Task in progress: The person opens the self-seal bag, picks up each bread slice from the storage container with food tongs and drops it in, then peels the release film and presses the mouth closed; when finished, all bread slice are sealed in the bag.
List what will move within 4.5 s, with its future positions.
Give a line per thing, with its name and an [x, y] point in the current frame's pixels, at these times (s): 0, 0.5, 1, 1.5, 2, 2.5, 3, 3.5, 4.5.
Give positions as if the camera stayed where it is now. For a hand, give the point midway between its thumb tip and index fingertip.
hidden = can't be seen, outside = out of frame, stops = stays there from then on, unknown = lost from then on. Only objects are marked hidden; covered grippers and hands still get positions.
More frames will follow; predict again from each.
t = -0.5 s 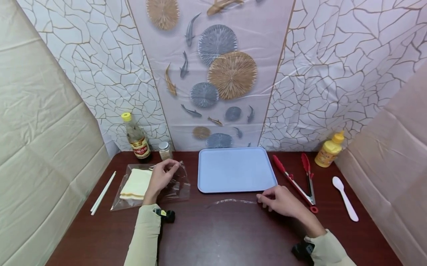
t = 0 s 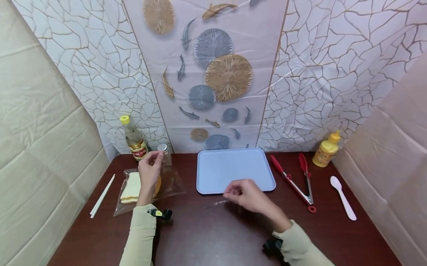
clear self-seal bag with bread slices: [147, 189] [161, 177] [175, 176] [221, 162] [216, 169] [223, 166] [229, 170] [227, 171] [224, 176]
left hand: [168, 151] [166, 142] [163, 138] [199, 142] [198, 138] [195, 138] [197, 142] [197, 145] [191, 148]
right hand: [228, 195] [177, 191] [199, 164] [249, 140] [246, 145] [251, 142] [259, 139] [262, 141] [265, 149]

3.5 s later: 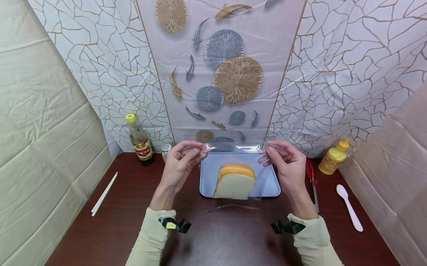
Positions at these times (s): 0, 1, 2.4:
clear self-seal bag with bread slices: [234, 175] [231, 181] [159, 196]
left hand: [204, 148] [199, 151] [145, 161]
right hand: [271, 146] [274, 155] [190, 163]

